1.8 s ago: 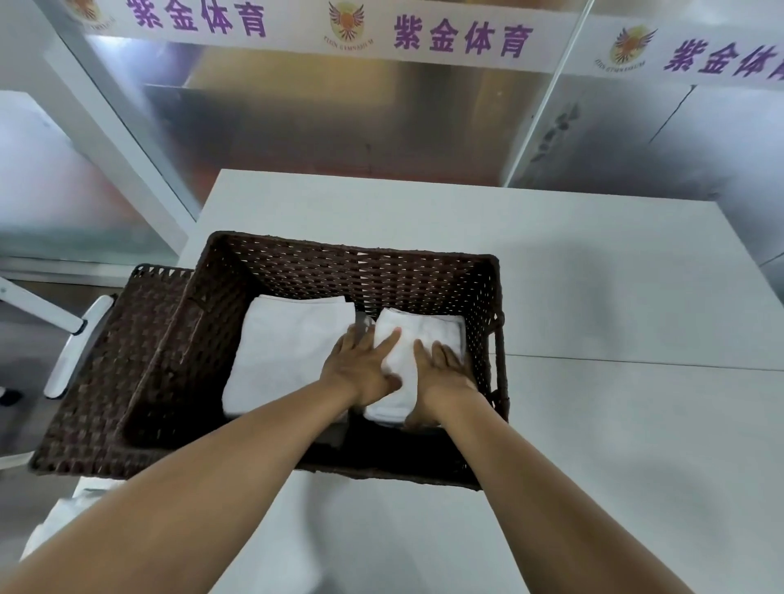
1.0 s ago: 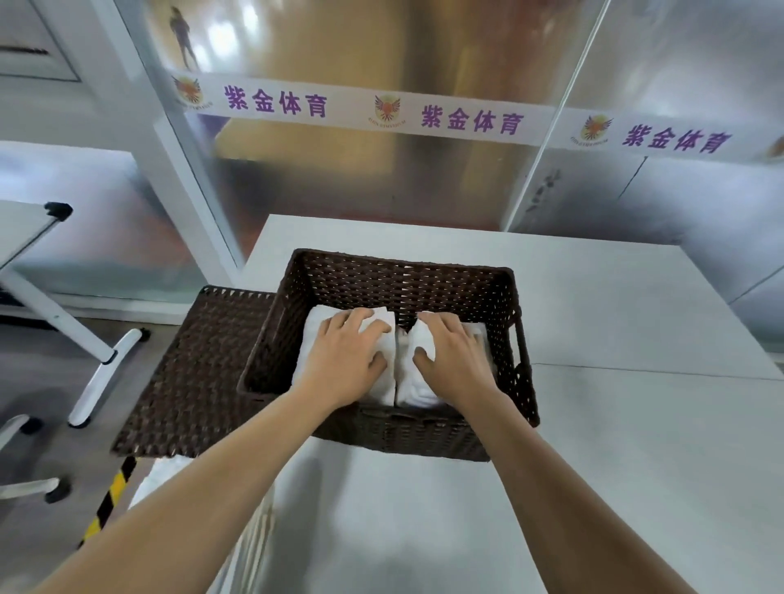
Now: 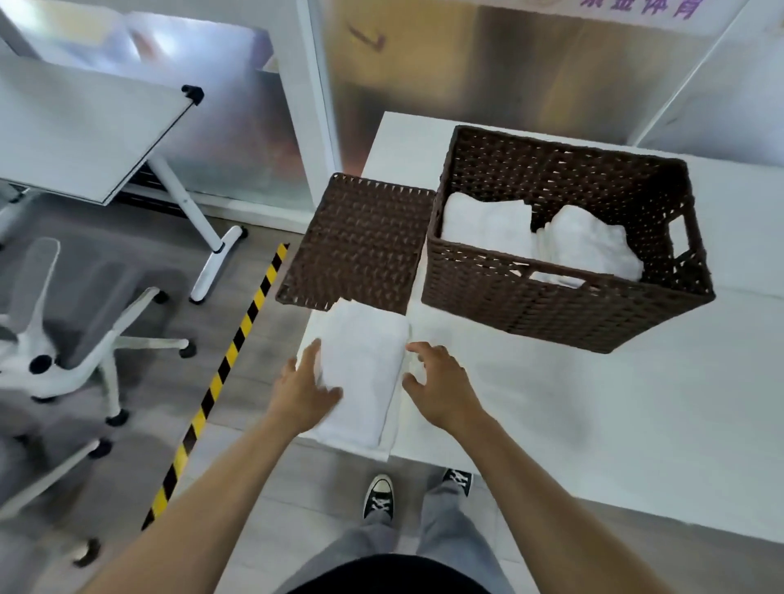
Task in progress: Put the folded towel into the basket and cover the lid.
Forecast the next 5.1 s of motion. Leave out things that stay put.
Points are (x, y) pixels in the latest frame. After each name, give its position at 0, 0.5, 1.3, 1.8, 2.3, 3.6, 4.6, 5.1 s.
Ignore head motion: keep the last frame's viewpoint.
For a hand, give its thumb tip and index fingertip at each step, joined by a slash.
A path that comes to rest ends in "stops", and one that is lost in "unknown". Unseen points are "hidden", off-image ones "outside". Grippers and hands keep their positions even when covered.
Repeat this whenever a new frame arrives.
stack of folded white towels: (360, 372) (435, 368) (478, 379) (506, 379) (532, 290) (501, 211) (492, 216) (492, 216)
left hand: (339, 387)/(315, 340) (414, 393)/(384, 348) (468, 376)/(433, 369) (478, 388)/(474, 346) (487, 305)/(485, 251) (478, 230)/(482, 195) (474, 270)/(486, 249) (424, 381)/(436, 359)
right hand: (405, 376)/(408, 349) (453, 379)/(467, 377) (492, 390)/(505, 385) (531, 365)/(509, 367) (632, 295)/(551, 291) (506, 218)/(527, 194) (525, 260)/(530, 228) (488, 394)/(497, 366)

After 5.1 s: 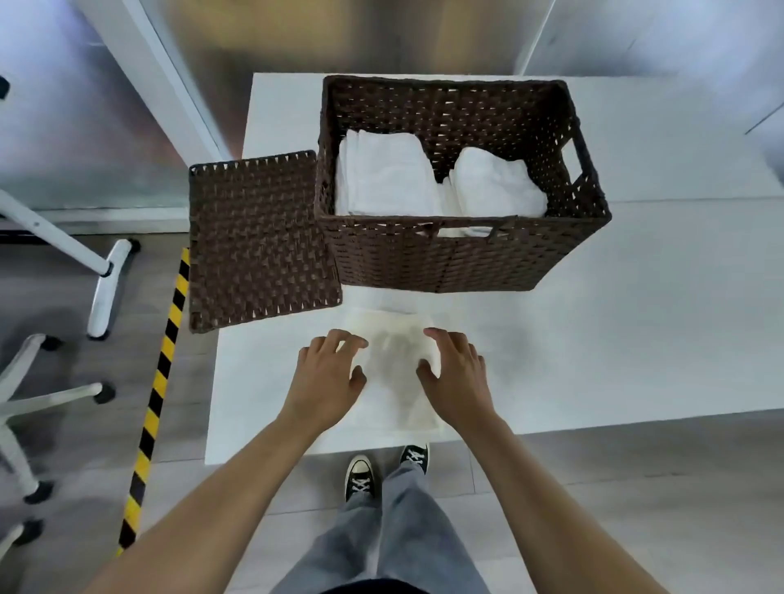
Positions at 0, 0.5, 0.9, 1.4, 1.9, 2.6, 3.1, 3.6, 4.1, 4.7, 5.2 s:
folded cream towel: (394, 374) (387, 378) (393, 377) (421, 308) (507, 160) (491, 177) (500, 165) stops
brown woven basket lid: (261, 239) (261, 239) (261, 239) (261, 239) (261, 239) (261, 239) (261, 239) (261, 239) (261, 239) (261, 239) (249, 280)
left hand: (356, 371)/(363, 344) (358, 395)/(335, 352) (371, 395)/(350, 347) (389, 351)/(362, 293) (486, 158)/(493, 88) (495, 203)/(490, 160) (489, 187)/(483, 157) (414, 160)/(413, 134) (228, 220)/(227, 198) (249, 330)/(244, 294) (271, 412)/(265, 386)
right hand: (424, 366)/(428, 334) (420, 366)/(443, 370) (419, 368)/(428, 372) (459, 306)/(470, 307) (573, 120)/(571, 118) (518, 192)/(510, 170) (513, 179)/(505, 156) (447, 154)/(445, 123) (299, 195)/(298, 165) (295, 331)/(294, 310) (301, 376)/(296, 345)

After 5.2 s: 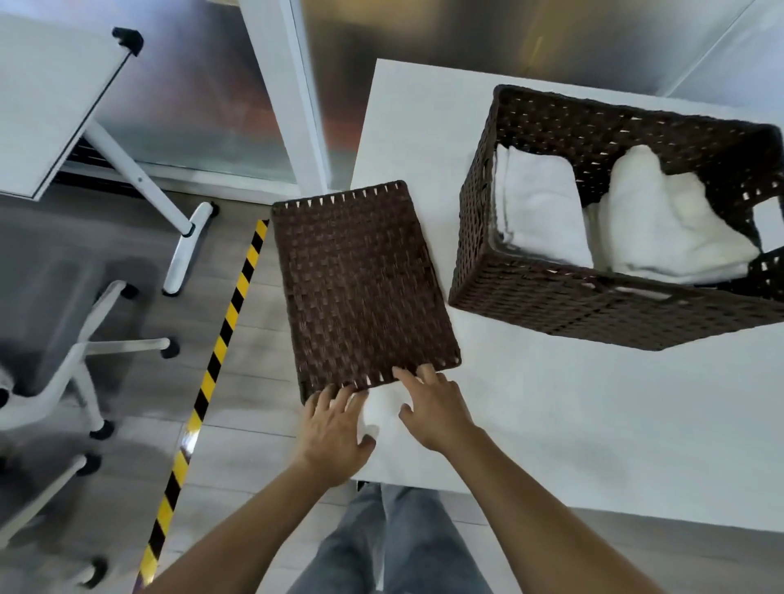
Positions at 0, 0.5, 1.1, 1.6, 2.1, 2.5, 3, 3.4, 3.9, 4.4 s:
brown woven basket lid: (361, 288) (372, 345) (480, 434) (524, 487) (597, 471) (655, 379) (661, 233) (636, 195) (631, 201) (641, 204)
left hand: (373, 436)/(361, 402) (363, 435)/(361, 395) (388, 458)/(372, 411) (431, 507)/(407, 476) (478, 528)/(450, 492) (502, 435)/(467, 385) (515, 248)/(493, 218) (514, 216)/(500, 183) (516, 225)/(496, 191) (542, 217)/(519, 182)
right hand: (403, 401)/(399, 364) (459, 433)/(459, 404) (576, 483)/(591, 448) (625, 508)/(642, 505) (775, 512)/(778, 495) outside outside outside outside outside

